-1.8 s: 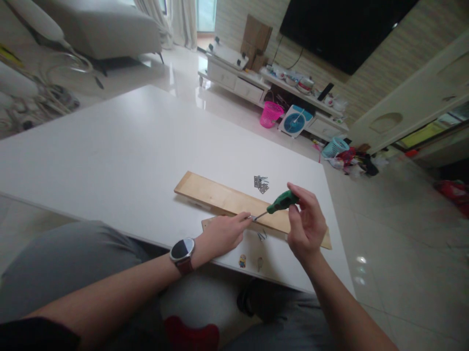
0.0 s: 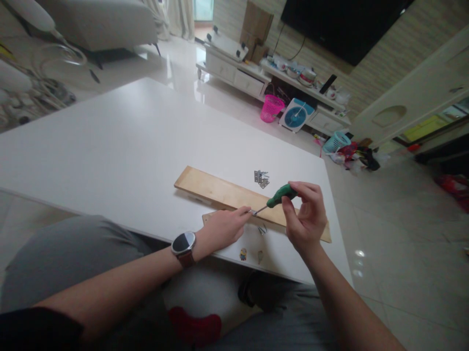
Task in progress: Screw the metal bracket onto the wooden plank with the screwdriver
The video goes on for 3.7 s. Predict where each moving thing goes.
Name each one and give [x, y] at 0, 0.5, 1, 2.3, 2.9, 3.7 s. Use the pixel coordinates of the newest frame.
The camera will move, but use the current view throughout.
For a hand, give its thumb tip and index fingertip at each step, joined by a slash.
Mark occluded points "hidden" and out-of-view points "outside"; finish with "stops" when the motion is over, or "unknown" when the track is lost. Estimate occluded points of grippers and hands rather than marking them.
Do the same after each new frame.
green-handled screwdriver: [277, 198] [276, 198] [278, 199] [291, 206] [290, 228] [293, 221]
left hand: [241, 226]/[253, 214] [241, 226]/[252, 214] [236, 214]/[244, 207] [238, 213]/[242, 211] [237, 214]/[241, 213] [240, 218]/[250, 210]
right hand: [284, 199]/[289, 186] [284, 201]/[290, 181] [285, 201]/[291, 182] [294, 209]/[310, 191] [294, 233]/[299, 221] [299, 221]/[317, 209]

